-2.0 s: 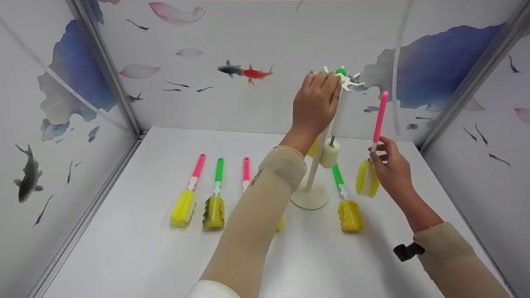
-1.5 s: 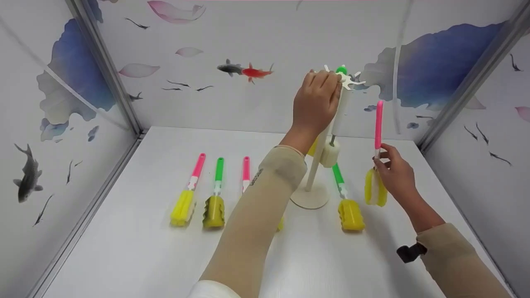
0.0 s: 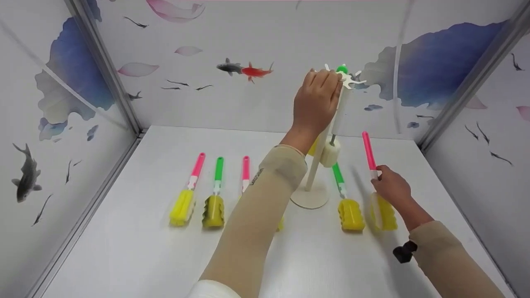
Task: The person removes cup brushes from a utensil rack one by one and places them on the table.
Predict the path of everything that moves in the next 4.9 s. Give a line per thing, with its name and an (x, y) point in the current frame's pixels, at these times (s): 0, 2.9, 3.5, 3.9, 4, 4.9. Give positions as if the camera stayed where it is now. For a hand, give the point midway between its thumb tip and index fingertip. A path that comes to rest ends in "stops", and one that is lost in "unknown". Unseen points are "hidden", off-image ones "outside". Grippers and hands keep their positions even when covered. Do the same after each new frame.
pink-handled yellow sponge brush: (375, 179) (367, 196) stops
white-handled cream sponge brush: (336, 124) (336, 124) (336, 124) (336, 124) (336, 124) (341, 149)
right hand: (376, 176) (369, 182) (362, 155) (354, 151) (351, 149) (338, 150)

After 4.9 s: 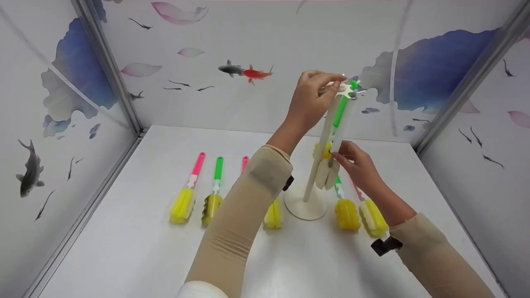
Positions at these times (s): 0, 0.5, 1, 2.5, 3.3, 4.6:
white-handled cream sponge brush: (337, 143) (337, 143) (343, 144) (367, 156) (386, 173) (395, 187)
right hand: (335, 150) (335, 151) (339, 150) (368, 163) (387, 179) (396, 191)

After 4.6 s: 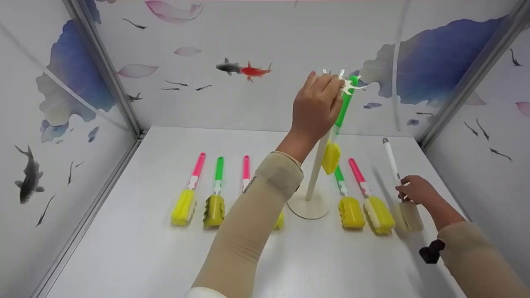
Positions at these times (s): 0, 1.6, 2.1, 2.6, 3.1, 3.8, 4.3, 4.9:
white-handled cream sponge brush: (399, 185) hidden hidden (387, 195) (389, 202) stops
green-handled yellow sponge brush: (338, 128) (338, 128) (338, 128) (338, 128) (338, 128) (338, 128) (344, 146) (340, 149)
cream utensil rack: (321, 149) (321, 150) (320, 150) (320, 151) (321, 151) (325, 156) stops
left hand: (344, 87) (343, 88) (343, 89) (342, 89) (344, 92) (346, 98) stops

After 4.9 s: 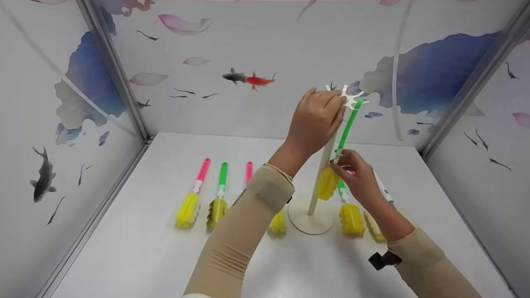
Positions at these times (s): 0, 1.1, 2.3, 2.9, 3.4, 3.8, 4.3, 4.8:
green-handled yellow sponge brush: (339, 152) (351, 154) (379, 159) (393, 170) (407, 178) (415, 182) (418, 184) (417, 188)
right hand: (335, 160) (351, 164) (382, 169) (395, 176) (409, 182) (418, 184) (420, 186) (419, 192)

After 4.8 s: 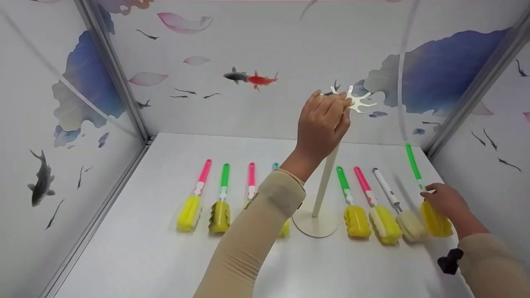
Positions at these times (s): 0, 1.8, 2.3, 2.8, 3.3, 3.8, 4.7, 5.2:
green-handled yellow sponge brush: (424, 190) hidden (414, 203) (414, 203) (414, 201) (412, 200) hidden hidden
left hand: (350, 107) (350, 107) (349, 107) (350, 106) (351, 106) (352, 106) (328, 116) (303, 126)

